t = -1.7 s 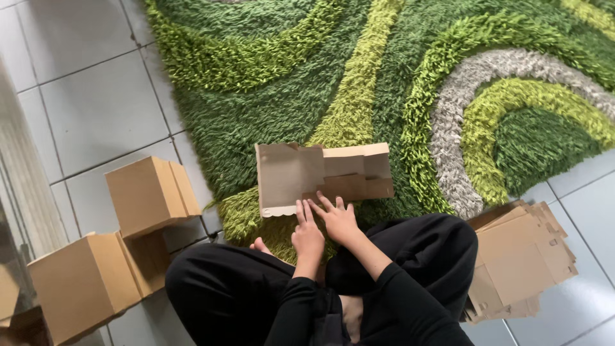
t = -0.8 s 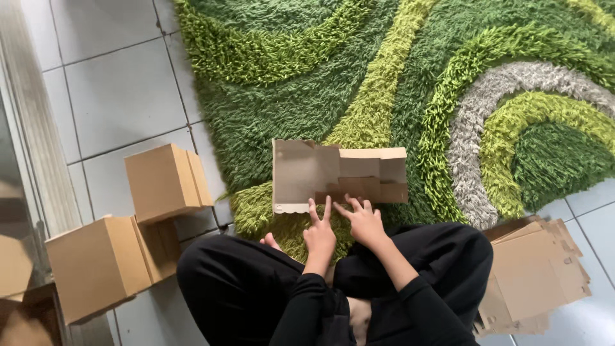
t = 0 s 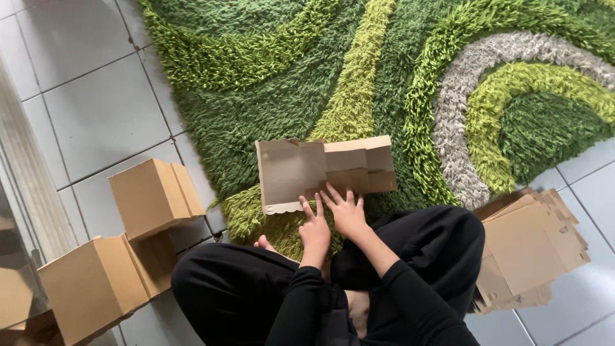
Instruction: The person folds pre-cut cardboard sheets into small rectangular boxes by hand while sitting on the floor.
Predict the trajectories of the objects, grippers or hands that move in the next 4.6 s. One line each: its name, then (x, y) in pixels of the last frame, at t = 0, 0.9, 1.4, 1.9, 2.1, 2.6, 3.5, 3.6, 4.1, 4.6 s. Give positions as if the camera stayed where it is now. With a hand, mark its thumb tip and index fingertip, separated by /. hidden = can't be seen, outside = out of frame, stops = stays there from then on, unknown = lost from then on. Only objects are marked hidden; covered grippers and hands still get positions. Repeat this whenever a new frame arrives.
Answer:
brown pre-cut cardboard box with scalloped lid: (326, 172) (326, 172) (326, 172) (327, 174) (325, 174) (327, 175) (329, 161) (324, 161) (312, 173) (312, 172)
left hand: (318, 222)/(317, 195) (318, 225)/(314, 200) (319, 233)/(308, 205) (320, 235)/(309, 207) (322, 233)/(309, 207) (308, 226)/(305, 217) (308, 217)/(289, 198) (313, 215)/(305, 198) (324, 214)/(308, 209) (317, 217)/(315, 219)
right hand: (343, 217)/(323, 195) (332, 204)/(319, 183) (329, 221)/(315, 200) (357, 220)/(336, 194) (368, 213)/(359, 193) (382, 209)/(410, 178) (375, 190)/(381, 188) (372, 192)/(375, 197) (328, 245)/(328, 237) (327, 235)/(328, 231)

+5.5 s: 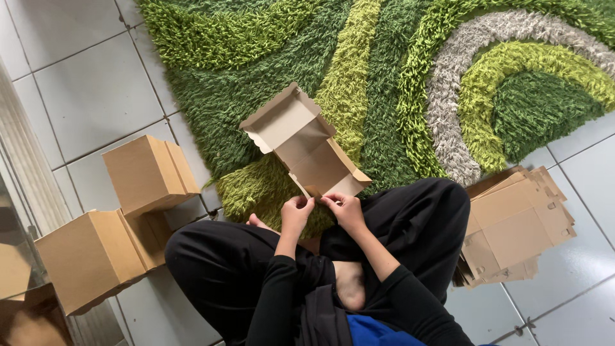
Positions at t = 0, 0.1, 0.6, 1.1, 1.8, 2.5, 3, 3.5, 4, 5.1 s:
brown pre-cut cardboard box with scalloped lid: (305, 146) (304, 146) (305, 145) (306, 143) (306, 143) (304, 142) (304, 141) (304, 141) (301, 142) (323, 140)
left hand: (314, 200)/(310, 201) (313, 200)/(309, 201) (313, 199)/(310, 201) (318, 197)/(316, 196) (319, 198)/(315, 198) (317, 196)/(312, 198) (317, 194)/(312, 197) (315, 193)/(314, 199) (325, 195)/(304, 191) (339, 211)/(325, 204)
right hand: (323, 199)/(323, 198) (323, 198)/(323, 198) (321, 199)/(320, 198) (325, 197)/(325, 195) (321, 199)/(320, 197) (320, 203)/(320, 191) (321, 201)/(319, 194) (320, 200)/(324, 184) (368, 163)/(373, 154) (335, 184)/(338, 187)

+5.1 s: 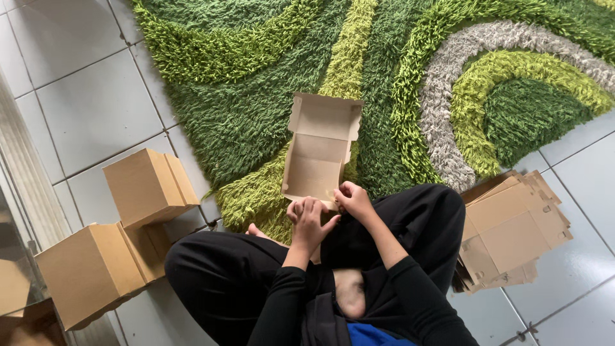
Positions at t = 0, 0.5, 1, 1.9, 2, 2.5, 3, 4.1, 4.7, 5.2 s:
left hand: (338, 219)/(324, 213) (322, 205)/(315, 203) (323, 205)/(316, 203) (325, 206)/(325, 204) (325, 206)/(326, 201) (328, 211)/(329, 198) (325, 216)/(330, 195) (322, 215)/(327, 193) (305, 209)/(306, 186) (287, 208)/(279, 190)

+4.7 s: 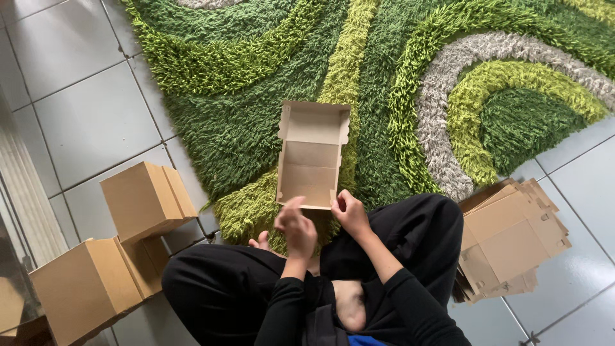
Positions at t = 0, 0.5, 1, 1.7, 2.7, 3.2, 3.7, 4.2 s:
brown pre-cut cardboard box with scalloped lid: (311, 155) (312, 156) (309, 161) (312, 165) (317, 171) stops
left hand: (303, 221)/(304, 197) (285, 220)/(277, 202) (283, 224)/(286, 207) (290, 210)/(284, 211) (309, 219)/(297, 199) (310, 222)/(300, 197) (308, 220)/(296, 197) (306, 215)/(301, 200)
right hand: (333, 203)/(338, 204) (334, 205)/(339, 209) (347, 197)/(347, 202) (344, 201)/(352, 211) (329, 208)/(334, 212) (326, 210)/(333, 213) (303, 183)/(307, 184) (288, 175)/(286, 170)

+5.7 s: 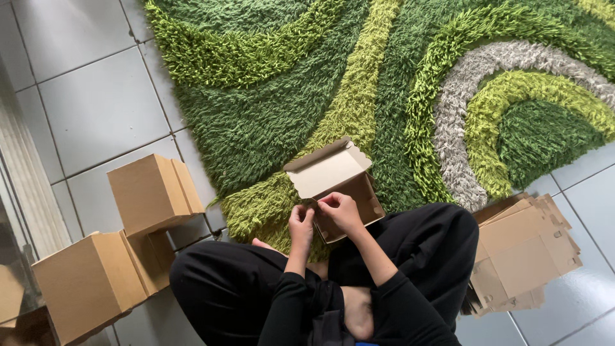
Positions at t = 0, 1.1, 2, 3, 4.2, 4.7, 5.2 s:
brown pre-cut cardboard box with scalloped lid: (335, 186) (335, 188) (335, 188) (335, 185) (330, 182) (321, 183) (319, 184)
left hand: (313, 208)/(311, 209) (313, 210)/(310, 212) (303, 210)/(305, 210) (309, 207)/(304, 204) (306, 218)/(302, 202) (301, 227)/(306, 220) (359, 217)/(355, 189)
right hand: (319, 204)/(319, 201) (318, 206)/(318, 203) (314, 206)/(314, 201) (313, 206)/(314, 209) (370, 190)/(370, 186) (366, 206)/(358, 193) (354, 197)/(353, 191)

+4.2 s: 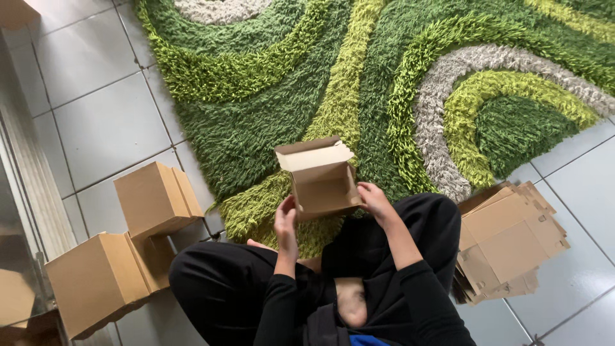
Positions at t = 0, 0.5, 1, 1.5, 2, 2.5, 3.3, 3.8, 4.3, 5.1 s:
brown pre-cut cardboard box with scalloped lid: (318, 179) (311, 183) (310, 183) (309, 183) (306, 183) (306, 183) (307, 182) (310, 185) stops
left hand: (295, 210)/(292, 196) (292, 219)/(296, 212) (347, 209)/(341, 184) (341, 222)/(347, 207) (343, 217)/(349, 208) (338, 220)/(343, 211) (336, 189)/(332, 184) (334, 197)/(332, 194) (335, 201)/(334, 199) (341, 203)/(340, 201)
right hand: (358, 186)/(359, 183) (355, 201)/(346, 190) (345, 195)/(344, 190) (349, 186)/(346, 188) (346, 189)/(346, 190) (342, 188)/(344, 183) (338, 195)/(340, 195) (338, 197)/(340, 198) (336, 195)/(338, 195) (338, 191)/(341, 197)

